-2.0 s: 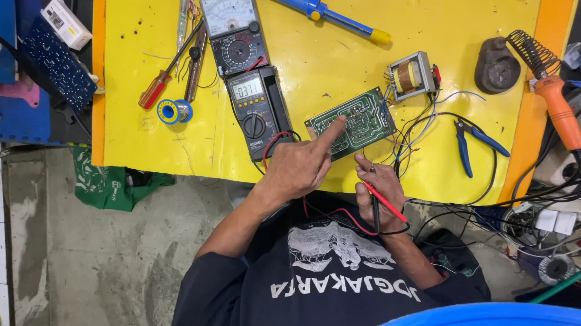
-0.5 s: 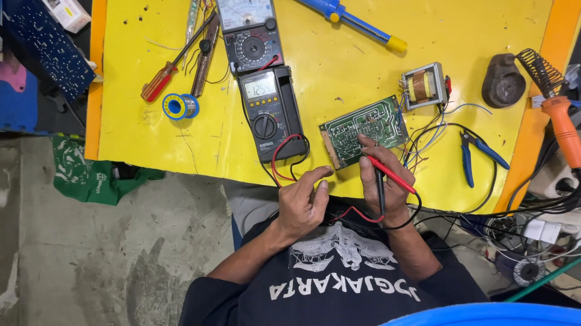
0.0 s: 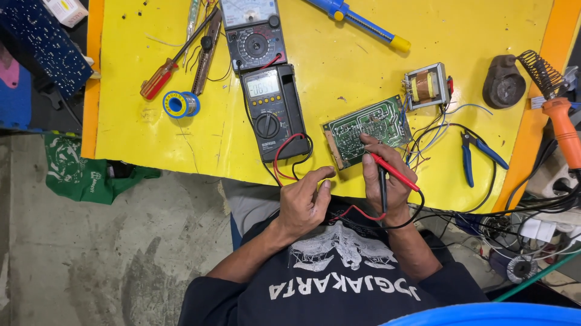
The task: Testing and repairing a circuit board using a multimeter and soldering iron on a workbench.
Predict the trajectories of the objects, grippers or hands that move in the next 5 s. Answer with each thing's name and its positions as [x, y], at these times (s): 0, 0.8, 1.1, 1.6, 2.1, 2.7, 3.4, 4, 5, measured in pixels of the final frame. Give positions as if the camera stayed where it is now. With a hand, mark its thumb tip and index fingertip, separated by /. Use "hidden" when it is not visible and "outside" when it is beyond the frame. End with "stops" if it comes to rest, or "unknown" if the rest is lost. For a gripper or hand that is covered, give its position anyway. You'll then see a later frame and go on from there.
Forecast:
red multimeter probe: [395, 172] [395, 168] [396, 166] [393, 166] [393, 171] [391, 171] [393, 173] [407, 185] [325, 200]
black multimeter probe: [383, 187] [383, 185] [384, 184] [383, 183] [382, 186] [381, 187] [382, 189] [395, 197] [417, 201]
left hand: [325, 182]/[333, 171] [326, 182]/[334, 171] [328, 181]/[335, 173] [331, 182]/[338, 175] [330, 183]/[338, 176] [331, 183]/[339, 176] [331, 182]/[339, 177] [332, 187]/[341, 181] [335, 197]/[334, 190]
right hand: [366, 154]/[367, 147] [365, 151]/[367, 144] [366, 150]/[367, 141] [364, 150]/[364, 143] [361, 155]/[362, 147] [360, 156]/[360, 147] [361, 158]/[362, 149] [377, 166]/[377, 159] [404, 172]/[403, 159]

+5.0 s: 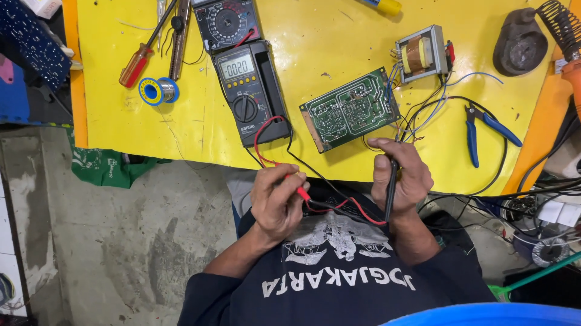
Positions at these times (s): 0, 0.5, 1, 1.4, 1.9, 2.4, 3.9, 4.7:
red multimeter probe: [296, 187] [310, 196] [311, 199] [310, 198] [308, 193] [310, 184] [296, 174] [297, 177]
black multimeter probe: [391, 187] [374, 177] [365, 175] [362, 175] [391, 192] [393, 182] [364, 172] [364, 175]
left hand: [307, 184]/[304, 177] [320, 194]/[318, 182] [321, 197]/[319, 187] [319, 197]/[318, 186] [318, 191]/[316, 180] [321, 178]/[319, 170] [305, 169]/[305, 164] [306, 172]/[304, 166]
right hand: [378, 156]/[379, 141] [360, 145]/[355, 130] [348, 143]/[344, 131] [345, 142]/[341, 129] [376, 160]/[374, 147] [378, 153]/[375, 139] [346, 141]/[344, 129] [346, 144]/[342, 133]

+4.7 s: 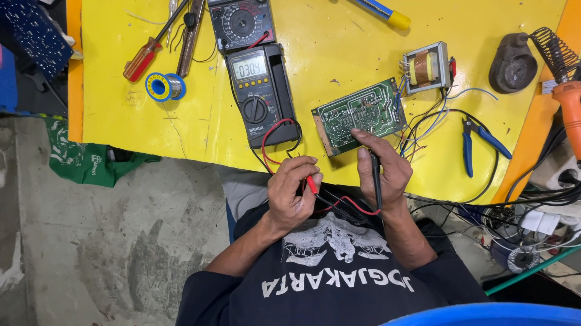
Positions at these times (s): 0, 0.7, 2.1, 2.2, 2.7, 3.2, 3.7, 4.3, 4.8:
red multimeter probe: [310, 179] [311, 180] [326, 195] [334, 198] [391, 206] [360, 206] [357, 207] [359, 201] [376, 181]
black multimeter probe: [377, 179] [378, 178] [383, 214] [378, 229] [406, 223] [388, 228] [384, 236] [386, 232] [403, 205]
left hand: [319, 174]/[317, 169] [319, 175]/[318, 170] [337, 193]/[335, 188] [342, 196]/[338, 189] [380, 264]/[386, 227] outside outside outside outside/[427, 265]
right hand: [361, 149]/[357, 137] [363, 148]/[360, 136] [361, 184]/[358, 170] [349, 202]/[346, 187] [391, 194]/[386, 186] [376, 214]/[374, 203] [371, 214]/[370, 206] [374, 208]/[373, 200] [384, 191]/[385, 182]

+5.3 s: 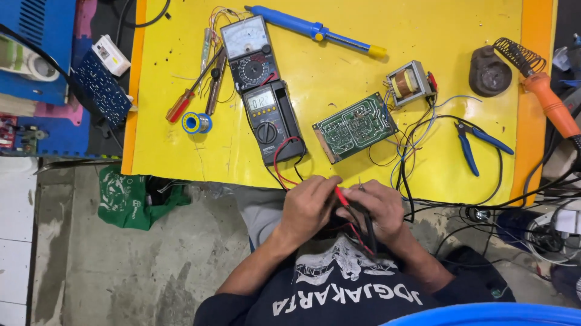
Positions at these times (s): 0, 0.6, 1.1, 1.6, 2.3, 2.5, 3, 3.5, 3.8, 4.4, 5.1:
red multimeter probe: [340, 196] [259, 192] [297, 188] [295, 183] [299, 181] [300, 179] [302, 180] [301, 180] [302, 180] [304, 181] [307, 182]
black multimeter probe: [369, 228] [406, 204] [360, 187] [356, 189] [351, 190] [349, 188] [352, 188] stops
left hand: [338, 191]/[341, 178] [269, 176]/[271, 161] [308, 181]/[309, 158] [304, 175]/[309, 155] [308, 173]/[314, 155] [310, 173]/[316, 158] [310, 173]/[316, 158] [311, 174]/[317, 158] [311, 174]/[318, 158] [314, 174]/[320, 158] [318, 175]/[324, 158]
right hand: [340, 206]/[346, 191] [385, 168]/[380, 162] [341, 163]/[339, 147] [336, 166]/[335, 151] [332, 165]/[331, 150] [330, 164]/[329, 150] [332, 164]/[333, 150] [337, 162]/[338, 147] stops

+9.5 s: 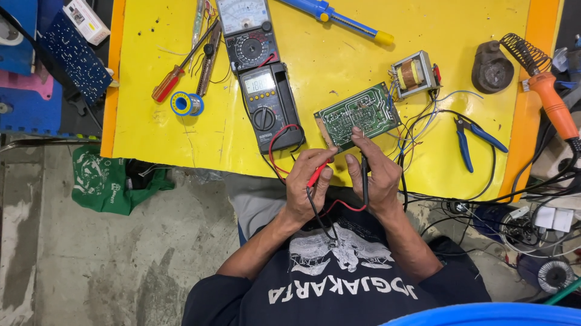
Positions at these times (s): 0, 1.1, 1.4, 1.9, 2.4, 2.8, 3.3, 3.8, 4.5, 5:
black multimeter probe: [365, 178] [365, 180] [367, 180] [368, 180] [368, 178] [367, 178] [368, 176] [375, 177] [369, 173] [383, 177]
right hand: [347, 155]/[351, 138] [347, 155]/[351, 138] [350, 154]/[355, 137] [352, 153]/[356, 136] [351, 153]/[354, 137] [350, 153]/[354, 136] [350, 151]/[354, 132] [358, 152]/[364, 133] [354, 146]/[356, 131] [373, 150]/[375, 135]

